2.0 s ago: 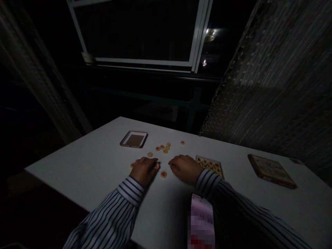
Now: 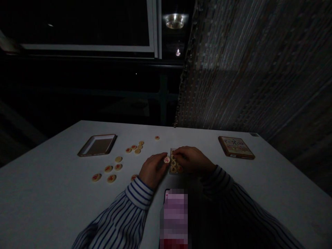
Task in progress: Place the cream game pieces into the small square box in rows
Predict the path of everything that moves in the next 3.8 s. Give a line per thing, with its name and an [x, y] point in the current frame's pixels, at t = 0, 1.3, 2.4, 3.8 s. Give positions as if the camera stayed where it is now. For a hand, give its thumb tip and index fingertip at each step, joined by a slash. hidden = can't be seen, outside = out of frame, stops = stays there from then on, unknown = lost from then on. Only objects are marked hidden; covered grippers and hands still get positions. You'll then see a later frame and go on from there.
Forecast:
left hand: [168, 163]/[168, 155] [169, 166]/[168, 157] [169, 163]/[169, 162] [167, 162]/[166, 162]

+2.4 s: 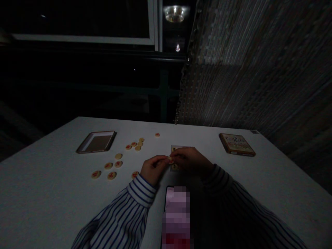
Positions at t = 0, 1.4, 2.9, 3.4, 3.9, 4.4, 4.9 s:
right hand: [174, 158]/[170, 158] [175, 157]/[171, 155] [171, 162]/[169, 156] [174, 160]/[172, 156] [175, 163]/[176, 160] [177, 164]/[178, 162] [177, 165]/[178, 165]

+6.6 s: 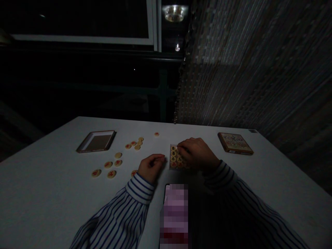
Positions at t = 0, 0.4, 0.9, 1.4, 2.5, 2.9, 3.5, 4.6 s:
round cream game piece with red character: [112, 174] [112, 174] [112, 174] [112, 174] [112, 174] [111, 175] [113, 173] [128, 163]
left hand: [164, 159]/[164, 157] [151, 159]/[151, 157] [128, 174]/[127, 169] [128, 189]/[130, 183] [103, 185]/[105, 176] [112, 179]/[111, 169] [111, 175]/[112, 168] [129, 166]/[128, 157]
right hand: [179, 149]/[178, 149] [183, 145]/[180, 145] [182, 148]/[178, 146] [177, 152]/[173, 149] [135, 164]/[135, 162] [120, 171]/[123, 169] [120, 172]/[121, 169] [145, 155]/[142, 150]

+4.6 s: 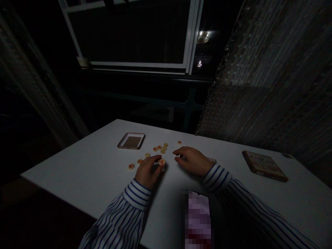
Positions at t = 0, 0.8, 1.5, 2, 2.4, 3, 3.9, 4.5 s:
round cream game piece with red character: [162, 163] [183, 156] [194, 156] [194, 158] [195, 159] [196, 161] [194, 161] [193, 159]
left hand: [162, 165]/[161, 157] [183, 160]/[183, 151] [194, 159]/[194, 152] [195, 161]/[194, 154] [194, 161]/[193, 155] [196, 161]/[193, 157] [194, 160]/[190, 156] [193, 159]/[189, 156]
right hand: [177, 158]/[173, 154] [194, 157]/[189, 152] [200, 155]/[196, 152] [198, 158]/[195, 156] stops

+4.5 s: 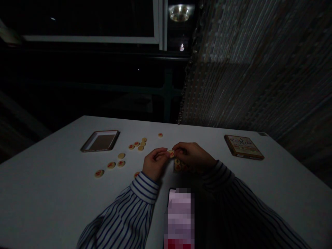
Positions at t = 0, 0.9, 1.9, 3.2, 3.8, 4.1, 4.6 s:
round cream game piece with red character: [171, 154] [173, 154] [171, 154] [178, 153] [178, 158] stops
left hand: [171, 154]/[167, 150] [172, 155]/[169, 151] [170, 154]/[169, 151] [171, 159]/[172, 156] [171, 162]/[172, 158] stops
right hand: [177, 154]/[173, 152] [176, 153]/[172, 152] [173, 157]/[169, 151] [179, 156]/[178, 153] [180, 159]/[179, 158] [181, 160]/[180, 158] [180, 161]/[181, 160]

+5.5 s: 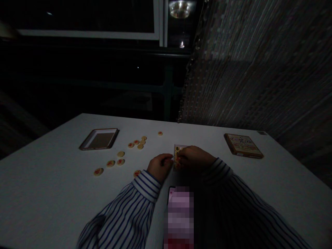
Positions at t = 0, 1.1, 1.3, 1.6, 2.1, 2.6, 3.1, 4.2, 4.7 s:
left hand: [171, 161]/[174, 157] [172, 160]/[173, 157] [171, 160]/[173, 156] [171, 159]/[172, 156] [168, 166]/[170, 162] [139, 178]/[142, 173] [102, 175]/[105, 168] [107, 165]/[110, 157] [109, 164]/[112, 157]
right hand: [181, 160]/[182, 161] [183, 154]/[183, 154] [184, 153]/[183, 152] [187, 148]/[184, 149] [190, 147]/[186, 149] [193, 144]/[186, 147] [178, 141]/[174, 142] [122, 151]/[122, 153] [124, 153]/[124, 154]

